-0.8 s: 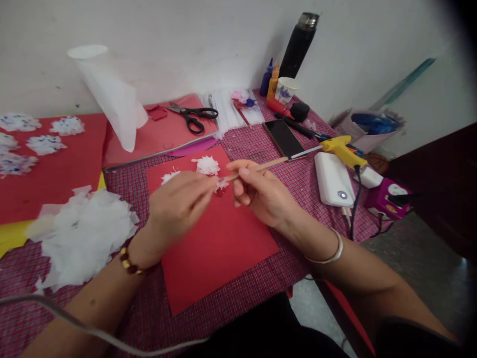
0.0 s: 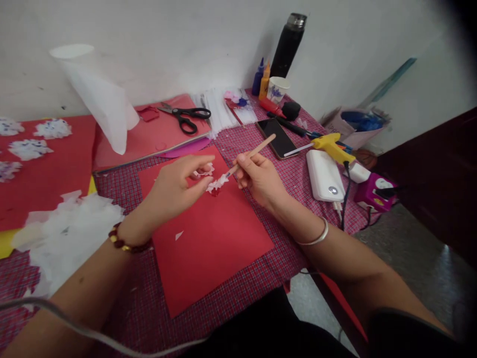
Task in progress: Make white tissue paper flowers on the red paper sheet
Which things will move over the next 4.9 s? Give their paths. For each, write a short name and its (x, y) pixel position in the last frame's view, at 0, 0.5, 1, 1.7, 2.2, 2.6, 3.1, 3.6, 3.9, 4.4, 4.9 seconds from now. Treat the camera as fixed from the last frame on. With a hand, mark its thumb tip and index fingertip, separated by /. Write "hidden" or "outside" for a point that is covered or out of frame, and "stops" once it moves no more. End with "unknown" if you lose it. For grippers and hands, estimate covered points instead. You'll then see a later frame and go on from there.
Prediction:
wooden craft stick: (250, 155) (245, 157) (235, 164) (244, 151) (226, 196) (225, 196) (238, 169) (245, 168) (244, 169) (245, 168) (248, 165)
small white tissue square: hidden hidden hidden hidden hidden hidden (170, 179) (198, 180) (199, 182) (202, 177) (212, 180)
left hand: (210, 181)/(218, 171) (214, 183)/(216, 188) (213, 180)/(212, 185) (207, 173)/(210, 181) (114, 196)/(122, 193) (73, 197)/(66, 202) (173, 177)/(170, 176) (204, 180)/(197, 183) (206, 184)/(199, 182) (200, 177)/(192, 169) (208, 187)/(211, 183)
right hand: (236, 153)/(235, 165) (230, 164)/(234, 172) (222, 173)/(221, 179) (229, 157)/(229, 166) (217, 199)/(227, 208) (217, 198)/(226, 209) (229, 171)/(221, 174) (232, 170)/(222, 174) (229, 171)/(222, 174) (231, 168)/(224, 171) (233, 166)/(227, 172)

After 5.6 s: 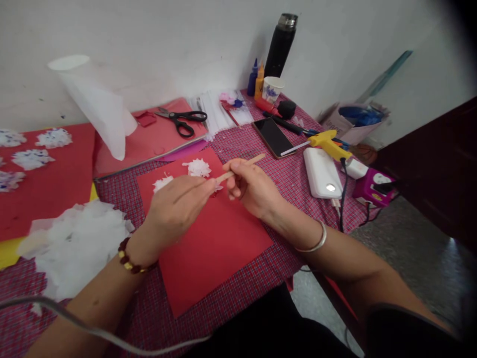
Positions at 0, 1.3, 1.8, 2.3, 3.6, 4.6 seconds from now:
wooden craft stick: (238, 168) (235, 165) (244, 154) (219, 200) (228, 185) (229, 175)
small white tissue square: hidden hidden hidden hidden (177, 204) (187, 187)
left hand: (211, 194)/(217, 187) (198, 182)/(207, 182) (199, 181)/(208, 182) (53, 206)/(60, 205) (176, 197)/(168, 200) (190, 189)/(180, 185)
right hand: (230, 159)/(227, 169) (222, 169)/(222, 178) (233, 153)/(231, 164) (209, 199)/(211, 212) (212, 190)/(207, 192) (224, 172)/(218, 177)

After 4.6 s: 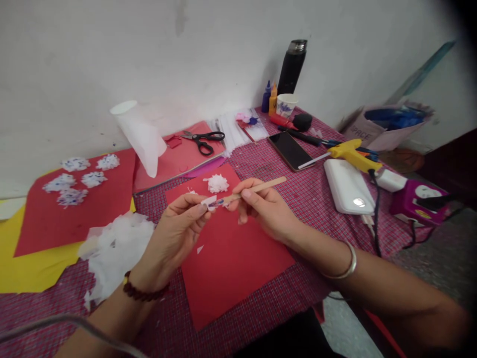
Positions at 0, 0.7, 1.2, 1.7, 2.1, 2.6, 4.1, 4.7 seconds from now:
wooden craft stick: (247, 192) (264, 182) (263, 180) (253, 179) (242, 186) (261, 169) (260, 177) (263, 179)
small white tissue square: (209, 203) (234, 199) (234, 191) (238, 199) (231, 201) (241, 193) (230, 202) (229, 198)
left hand: (212, 205)/(203, 201) (230, 203)/(232, 200) (229, 194)/(233, 194) (212, 183)/(213, 187) (216, 196)/(221, 201) (216, 196)/(221, 201) (232, 208)/(236, 198) (229, 200)/(228, 205)
right hand: (242, 190)/(237, 193) (254, 175)/(245, 183) (254, 175)/(254, 180) (237, 190)/(239, 195) (233, 195)/(233, 199) (243, 180)/(244, 185) (245, 183)/(245, 187) (246, 184)/(245, 187)

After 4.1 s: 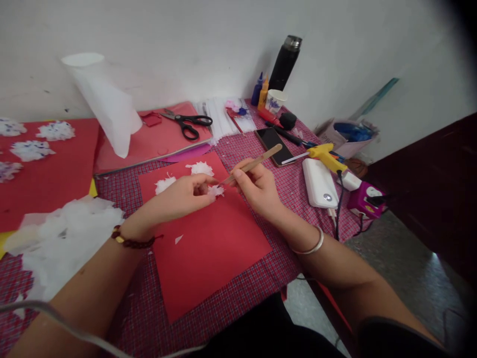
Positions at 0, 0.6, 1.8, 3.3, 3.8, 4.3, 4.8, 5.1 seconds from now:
wooden craft stick: (250, 166) (252, 167) (255, 166) (222, 179) (242, 172) (227, 212) (225, 211) (226, 204)
small white tissue square: (215, 190) (215, 185) (214, 175) (212, 190) hidden hidden hidden hidden
left hand: (216, 196)/(221, 187) (214, 188)/(213, 193) (216, 175)/(210, 177) (204, 186)/(207, 191) (205, 185)/(210, 191) (64, 196)/(69, 200) (64, 204)/(64, 210) (72, 206)/(66, 206)
right hand: (234, 170)/(233, 175) (236, 171)/(233, 175) (239, 168)/(237, 167) (213, 185)/(215, 189) (226, 177)/(227, 186) (218, 220)/(225, 229) (216, 221)/(223, 229) (213, 216)/(217, 224)

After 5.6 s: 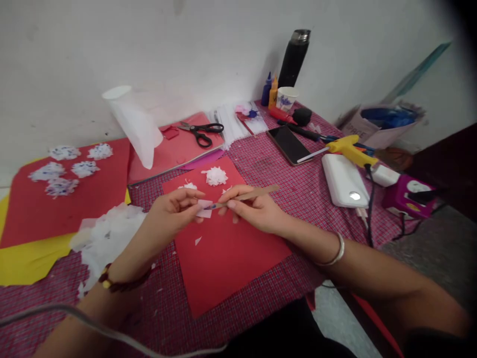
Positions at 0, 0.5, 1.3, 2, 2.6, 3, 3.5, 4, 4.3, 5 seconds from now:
wooden craft stick: (243, 197) (245, 188) (250, 184) (256, 172) (254, 177) (260, 171) (250, 178) (238, 180) (248, 173) (244, 193)
small white tissue square: (204, 209) (204, 199) (220, 202) (234, 191) (233, 197) (232, 189) (230, 194) (228, 191) hidden hidden
left hand: (208, 206)/(206, 196) (205, 201)/(197, 192) (218, 209)/(221, 209) (220, 198)/(220, 193) (225, 192)/(224, 196) (226, 200)/(227, 197) (228, 191)/(223, 196) (226, 184)/(221, 197) (223, 195)/(223, 198) (106, 212)/(104, 216)
right hand: (227, 204)/(220, 205) (233, 189)/(226, 192) (239, 181)/(229, 186) (248, 167)/(246, 177) (242, 178)/(242, 188) (249, 166)/(247, 177) (238, 178)/(238, 188) (228, 186)/(228, 192) (236, 175)/(236, 184) (235, 189)/(239, 200)

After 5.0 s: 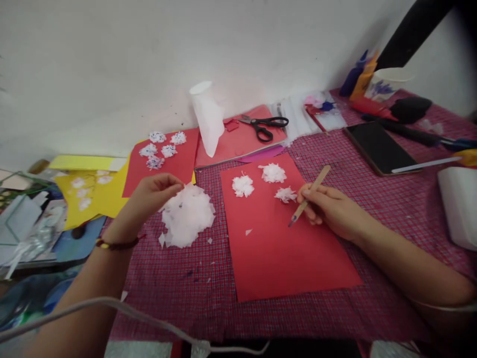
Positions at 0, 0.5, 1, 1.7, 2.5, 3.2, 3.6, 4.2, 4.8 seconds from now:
wooden craft stick: (309, 196) (309, 194) (324, 189) (331, 185) (342, 180) (342, 182) (342, 167) (334, 174) (308, 174)
small white tissue square: hidden hidden (251, 201) (271, 192) (287, 192) (299, 195) (309, 193) (300, 194) (291, 191)
left hand: (183, 186)/(181, 189) (205, 190)/(203, 195) (254, 190)/(250, 192) (273, 191)/(266, 182) (283, 191)/(281, 191) (287, 203)/(290, 200) (282, 198)/(290, 200) (280, 193)/(283, 195) (281, 192)/(281, 197)
right hand: (299, 190)/(300, 203) (299, 189)/(297, 202) (314, 185)/(305, 191) (323, 180)/(313, 185) (330, 185)/(313, 181) (324, 180)/(312, 183) (318, 168)/(322, 179) (307, 181)/(311, 187) (291, 183)/(293, 188)

